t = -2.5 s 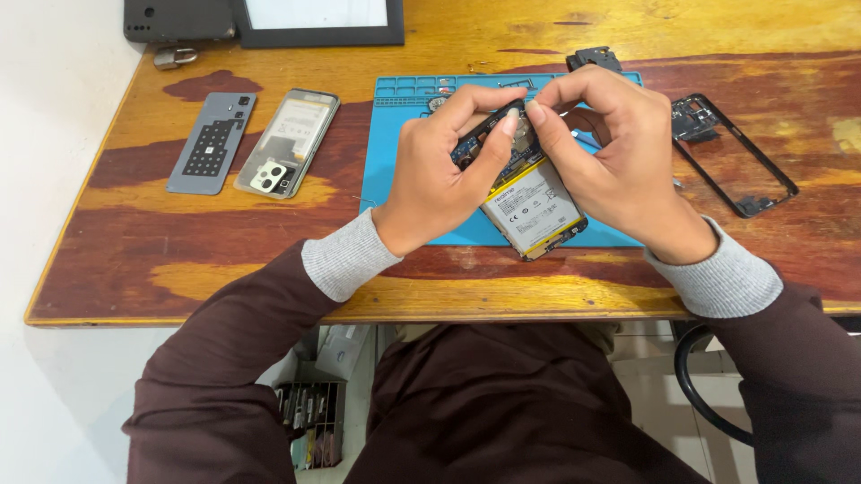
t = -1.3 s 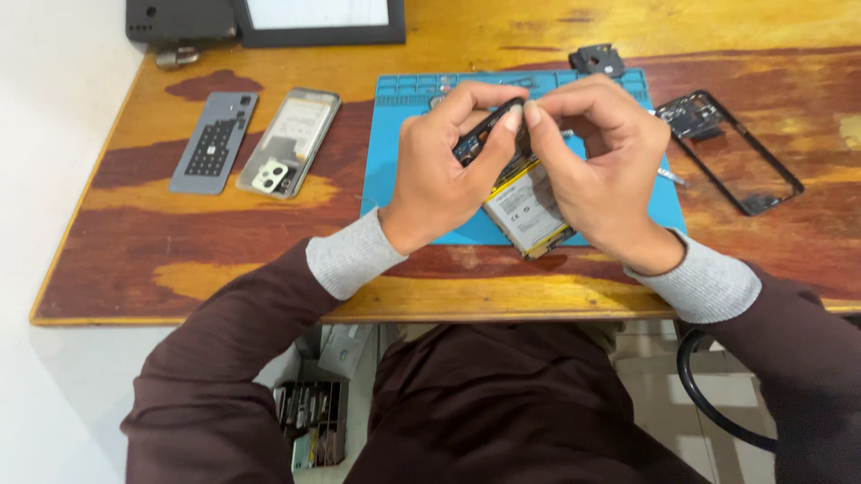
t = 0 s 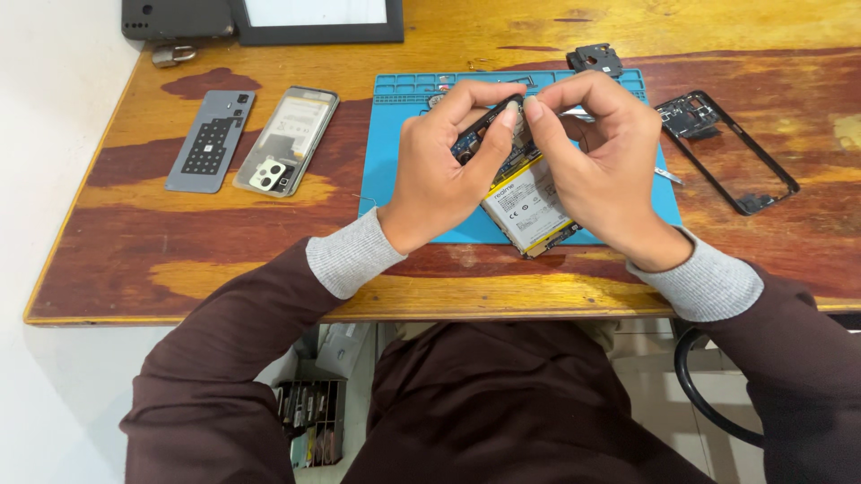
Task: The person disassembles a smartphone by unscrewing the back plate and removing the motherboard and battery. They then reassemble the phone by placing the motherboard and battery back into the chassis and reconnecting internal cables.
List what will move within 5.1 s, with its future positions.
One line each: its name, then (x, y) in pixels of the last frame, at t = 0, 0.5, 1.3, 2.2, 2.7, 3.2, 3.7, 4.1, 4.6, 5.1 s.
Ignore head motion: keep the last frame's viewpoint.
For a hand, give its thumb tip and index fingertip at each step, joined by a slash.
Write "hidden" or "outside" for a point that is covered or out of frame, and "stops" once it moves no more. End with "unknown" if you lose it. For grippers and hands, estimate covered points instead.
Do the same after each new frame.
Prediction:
left hand: (512, 116)/(516, 92) (514, 115)/(517, 90) (513, 116)/(515, 98) (513, 119)/(516, 97) (515, 116)/(517, 96) (510, 115)/(517, 87) (507, 113)/(511, 87) (510, 112)/(512, 94) (504, 104)/(501, 100) (500, 104)/(495, 99)
right hand: (533, 106)/(537, 108) (534, 106)/(537, 104) (531, 107)/(529, 103) (531, 115)/(529, 108) (533, 113)/(530, 108) (535, 109)/(532, 99) (536, 108)/(537, 105) (535, 106)/(537, 109) (537, 120)/(536, 121) (550, 147)/(543, 138)

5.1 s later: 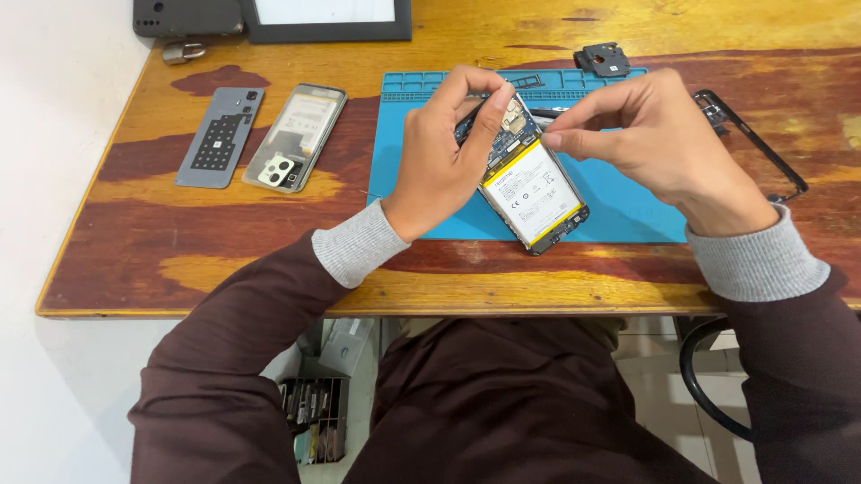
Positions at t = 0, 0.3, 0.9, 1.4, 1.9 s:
right hand: (557, 143)/(550, 135) (560, 146)/(550, 139) (565, 156)/(558, 146) (556, 144)/(538, 128) (543, 129)/(536, 127)

